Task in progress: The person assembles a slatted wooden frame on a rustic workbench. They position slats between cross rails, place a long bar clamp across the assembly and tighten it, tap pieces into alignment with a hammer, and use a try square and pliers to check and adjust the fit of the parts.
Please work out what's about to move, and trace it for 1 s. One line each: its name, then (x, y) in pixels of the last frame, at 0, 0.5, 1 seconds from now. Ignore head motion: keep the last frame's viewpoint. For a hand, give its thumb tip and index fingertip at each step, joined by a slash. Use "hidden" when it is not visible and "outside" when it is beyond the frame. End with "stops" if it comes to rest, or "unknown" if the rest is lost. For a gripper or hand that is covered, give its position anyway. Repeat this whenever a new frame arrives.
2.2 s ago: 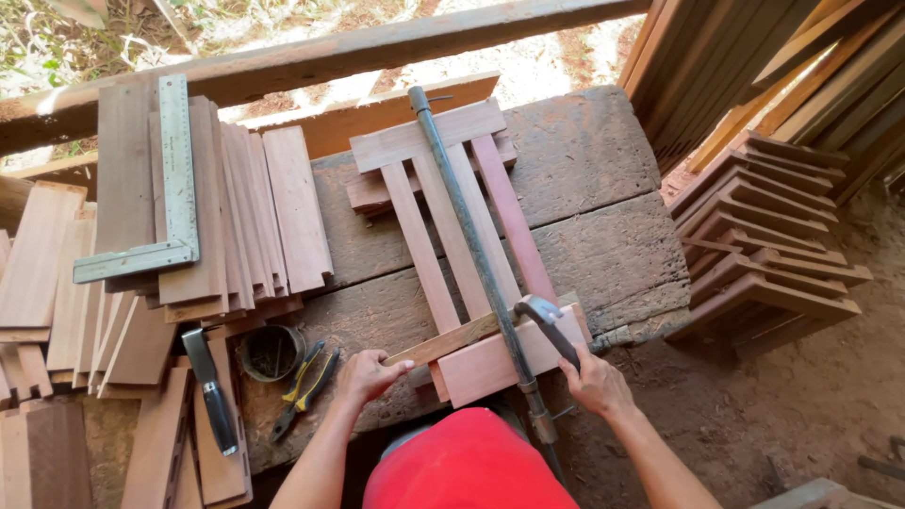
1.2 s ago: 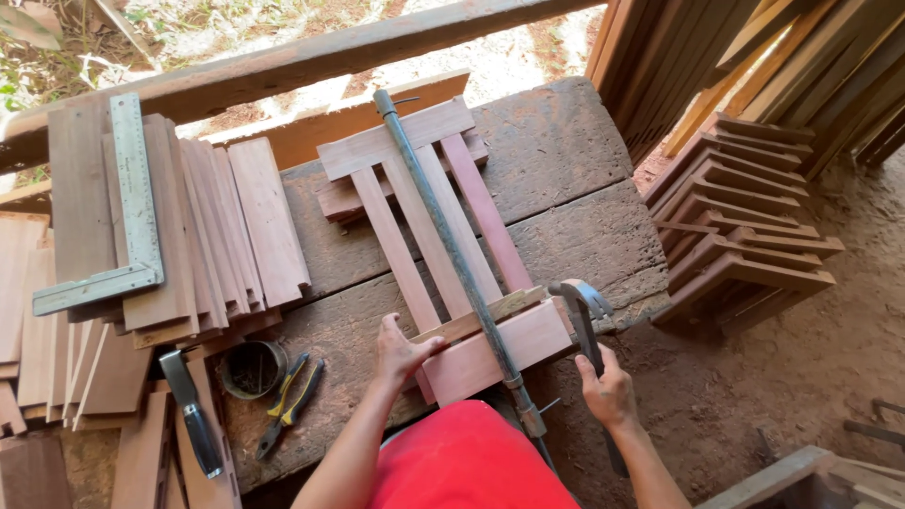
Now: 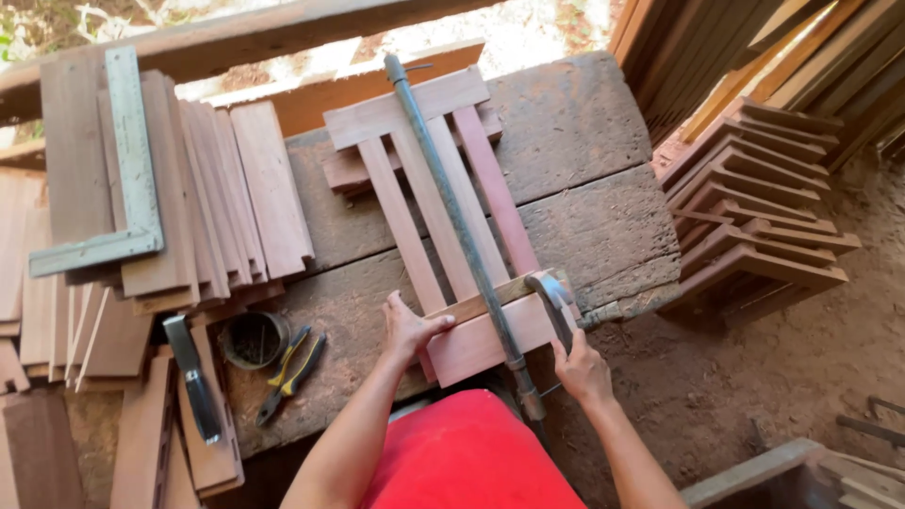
black claw hammer: (563, 328) (595, 388) (592, 383)
right hand: (555, 347)/(576, 336) (583, 402)/(599, 401) (581, 398)/(596, 397)

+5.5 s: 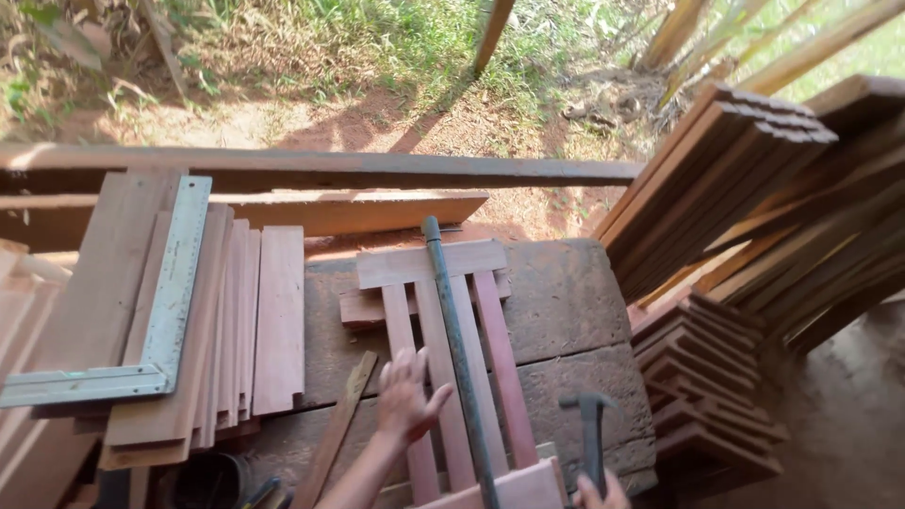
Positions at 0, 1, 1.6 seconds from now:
black claw hammer: (593, 450) (540, 169) (545, 190)
left hand: (450, 384)/(423, 349) (475, 353)/(449, 307) (474, 352)/(450, 309)
right hand: (584, 481)/(584, 478) (511, 170)/(504, 168) (510, 200)/(504, 203)

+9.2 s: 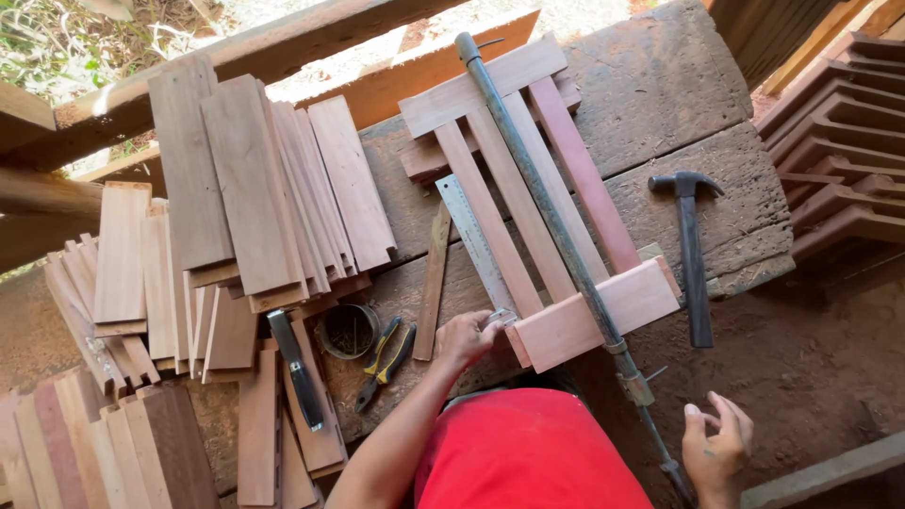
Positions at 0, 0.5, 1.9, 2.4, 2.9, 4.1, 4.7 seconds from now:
metal try square: (481, 257) (479, 257) (443, 269) (445, 270) (455, 243) stops
slatted wooden frame: (534, 201) (534, 201) (534, 201) (534, 201) (528, 200) (666, 113) (812, 89)
long metal bar clamp: (556, 226) (556, 226) (556, 226) (556, 226) (548, 214) (645, 87) (776, 92)
left hand: (496, 324)/(489, 316) (497, 324)/(491, 315) (459, 330)/(446, 310) (475, 296)/(462, 284) (482, 178)/(476, 193) (614, 31)/(608, 64) outside
right hand: (693, 411)/(712, 396) (682, 405)/(700, 392) (678, 303)/(697, 289) (647, 365)/(665, 355) (627, 328)/(648, 325) (685, 356)/(699, 329) (841, 288)/(867, 264)

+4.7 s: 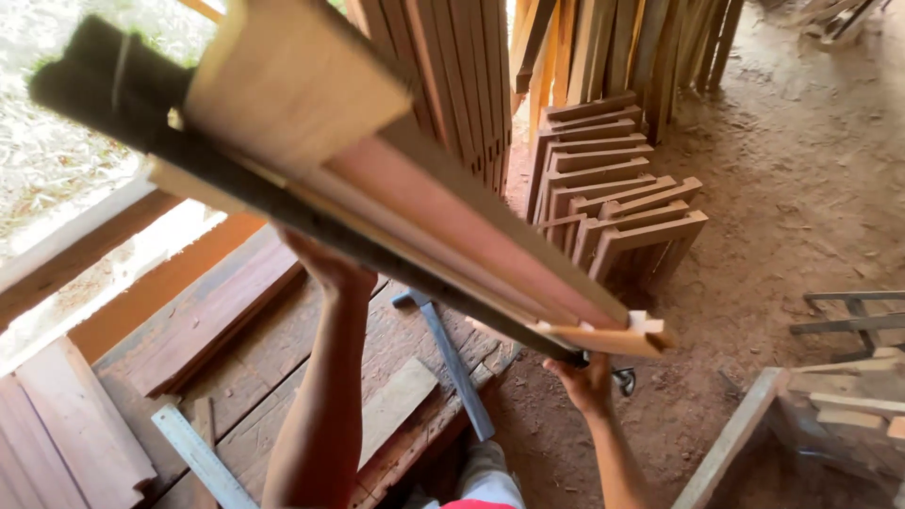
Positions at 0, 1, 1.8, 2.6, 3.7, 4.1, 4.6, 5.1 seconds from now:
metal try square: (209, 467) (209, 467) (209, 467) (209, 467) (189, 491) (232, 483) (241, 475) (247, 470)
slatted wooden frame: (417, 226) (370, 283) (342, 291) (323, 383) (308, 371) stops
long metal bar clamp: (368, 254) (337, 313) (325, 297) (332, 389) stops
left hand: (304, 195)/(335, 167) (303, 238)/(327, 210) (136, 332)/(197, 299) (228, 389)/(241, 398) outside outside outside outside
right hand: (540, 355)/(555, 321) (526, 382)/(547, 349) (502, 435)/(517, 396) (428, 462)/(439, 462) (368, 481)/(416, 475) (366, 484)/(417, 480) (373, 480)/(418, 482) (381, 475)/(416, 482)

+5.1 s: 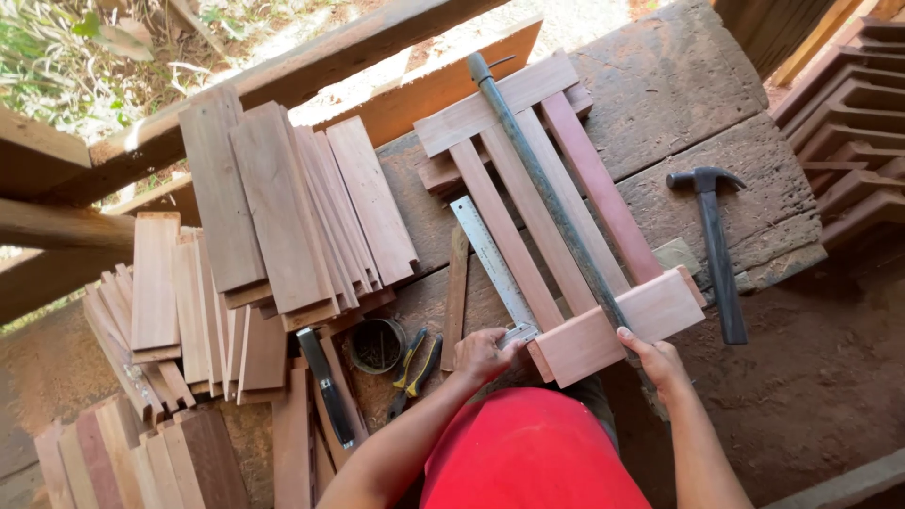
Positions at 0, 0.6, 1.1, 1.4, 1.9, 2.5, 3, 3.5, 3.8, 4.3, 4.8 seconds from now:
metal try square: (496, 273) (498, 272) (499, 270) (498, 270) (499, 269) (490, 277) (829, 221) (656, 177) (633, 181) stops
left hand: (516, 345)/(510, 337) (518, 346)/(509, 337) (516, 344)/(510, 332) (518, 345)/(514, 327) (517, 344)/(515, 326) (538, 369)/(521, 337) (534, 280)/(519, 261) (525, 223)/(492, 219) stops
right hand: (611, 331)/(625, 354) (609, 327)/(627, 349) (611, 324)/(631, 345) (612, 326)/(632, 346) (613, 326)/(631, 347) (608, 349)/(644, 336) (784, 335)/(780, 276) (672, 247)/(672, 216) (662, 250)/(652, 219) (665, 250)/(656, 219) (661, 257)/(653, 224)

